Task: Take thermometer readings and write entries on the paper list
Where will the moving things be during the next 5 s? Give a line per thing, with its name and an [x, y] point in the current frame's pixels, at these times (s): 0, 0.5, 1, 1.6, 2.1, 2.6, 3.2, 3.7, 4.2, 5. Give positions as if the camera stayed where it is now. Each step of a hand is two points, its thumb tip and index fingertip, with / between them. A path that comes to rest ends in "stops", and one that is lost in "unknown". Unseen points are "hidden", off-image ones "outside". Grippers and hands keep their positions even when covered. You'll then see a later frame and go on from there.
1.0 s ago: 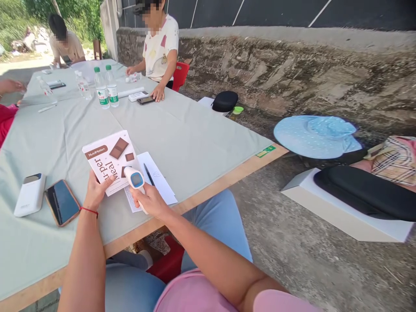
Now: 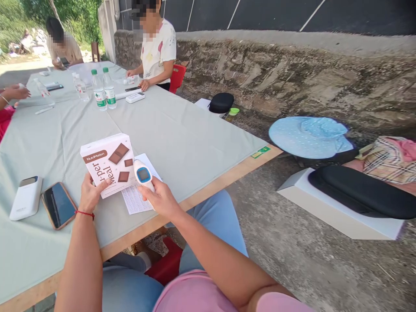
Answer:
white and brown Super Meal box: [109, 164] [76, 158] stops
white and blue infrared thermometer: [144, 177] [151, 172] [175, 156] stops
black pen: [145, 180] [145, 180] [145, 180] [145, 159] [149, 154] [146, 156] stops
left hand: [109, 179]/[99, 171] [94, 175]/[56, 170] [137, 192]/[133, 176] [139, 193]/[135, 180] [143, 189]/[138, 176] stops
right hand: [140, 187]/[142, 189] [148, 181]/[145, 177] [160, 165]/[160, 160] [140, 156]/[139, 155] [140, 163]/[139, 162] [140, 165]/[140, 165] stops

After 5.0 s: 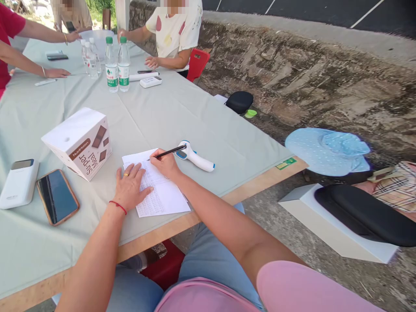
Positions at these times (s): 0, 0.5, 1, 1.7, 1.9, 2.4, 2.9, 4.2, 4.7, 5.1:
white and brown Super Meal box: [78, 143] [78, 143] [78, 143] [78, 143] [78, 143] [78, 143] [78, 143] [79, 141] [102, 147] [124, 155]
black pen: [168, 152] [167, 153] [168, 153] [168, 153] [168, 153] [168, 152] [168, 152] [167, 162] [160, 168] [158, 169]
left hand: [150, 188]/[146, 173] [150, 188]/[146, 173] [150, 188]/[147, 173] [150, 188]/[147, 173] [150, 188]/[146, 173] [150, 188]/[146, 173] [150, 188]/[146, 173] [97, 159]/[52, 152] [104, 161]/[99, 152] [124, 169]/[110, 157]
right hand: [151, 159]/[151, 160] [150, 160]/[150, 161] [151, 160]/[151, 160] [151, 160]/[151, 161] [151, 160]/[151, 161] [152, 160]/[152, 161] [153, 159]/[153, 160] [155, 156]/[148, 151] [156, 158]/[144, 156] [181, 159]/[184, 158]

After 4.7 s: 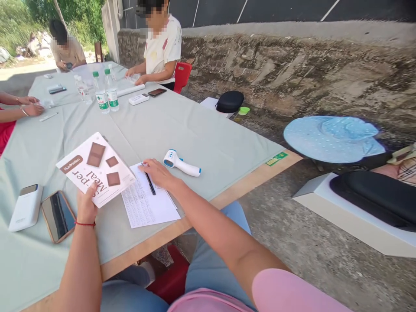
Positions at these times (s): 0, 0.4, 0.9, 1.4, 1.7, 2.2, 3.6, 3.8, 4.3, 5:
white and brown Super Meal box: [96, 169] [116, 172] [116, 173] [117, 172] [116, 172] [116, 172] [80, 169] stops
white and blue infrared thermometer: [181, 164] [176, 164] [134, 201] [136, 197] [136, 197] [136, 198] [176, 178] [170, 163] [178, 159] [178, 159]
black pen: [150, 181] [147, 182] [147, 182] [147, 182] [147, 182] [147, 182] [147, 182] [147, 182] [149, 180] [161, 166]
left hand: [97, 182]/[94, 173] [115, 186]/[105, 176] [115, 187]/[106, 178] [115, 186]/[107, 178] [115, 187]/[107, 178] [115, 187]/[107, 177] [89, 184]/[57, 178] [99, 188]/[58, 186] [139, 202]/[137, 185] [148, 202]/[143, 185]
right hand: [149, 171]/[138, 170] [172, 169]/[176, 167] [134, 209]/[139, 215] [132, 204]/[134, 209] [132, 204]/[133, 207] [131, 206]/[133, 208] [169, 183]/[166, 186] [169, 173]/[169, 164] [148, 174]/[146, 169] [150, 159]/[144, 159]

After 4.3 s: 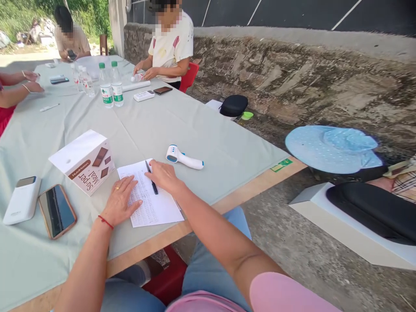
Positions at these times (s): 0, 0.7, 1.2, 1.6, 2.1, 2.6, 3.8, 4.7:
black pen: [151, 178] [166, 164] [163, 165] stops
left hand: [141, 199]/[140, 182] [149, 200]/[145, 183] stops
right hand: [150, 171]/[149, 167] [155, 156]/[148, 156] [148, 170]/[150, 171] stops

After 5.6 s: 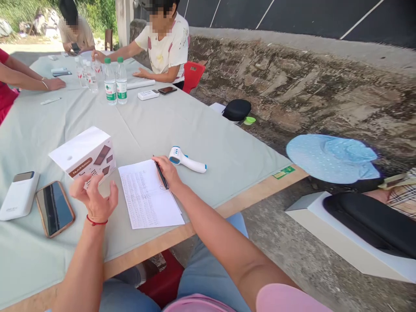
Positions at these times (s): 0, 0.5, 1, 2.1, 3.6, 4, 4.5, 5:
white and brown Super Meal box: [84, 159] [78, 158] [112, 165] [111, 165] [113, 166] [115, 167] [101, 161] [82, 160]
white and blue infrared thermometer: [187, 160] [187, 160] [182, 157] [133, 194] [153, 193] [190, 175] [189, 164] [195, 170]
black pen: [161, 174] [154, 181] [154, 179] stops
left hand: [114, 181]/[100, 174] [86, 172]/[72, 169] [111, 177]/[102, 167] [112, 179]/[103, 169] [113, 178]/[103, 169] [113, 180]/[103, 170] [104, 176]/[89, 169] unknown
right hand: [157, 166]/[150, 162] [152, 170]/[142, 172] [181, 163]/[183, 154] [129, 205]/[132, 207] [146, 202]/[147, 208] [177, 182]/[175, 179] [181, 170]/[185, 161] [155, 171]/[148, 164]

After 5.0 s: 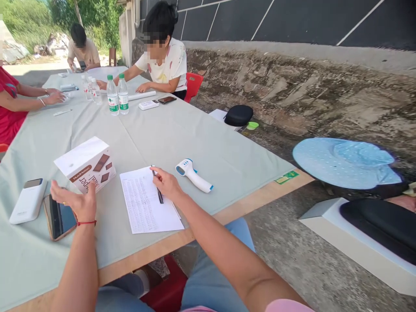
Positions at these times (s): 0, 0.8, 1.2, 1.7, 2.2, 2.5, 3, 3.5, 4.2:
black pen: [157, 186] [168, 174] [164, 174] stops
right hand: [155, 178]/[149, 171] [150, 178]/[150, 177] [148, 180]/[148, 181] stops

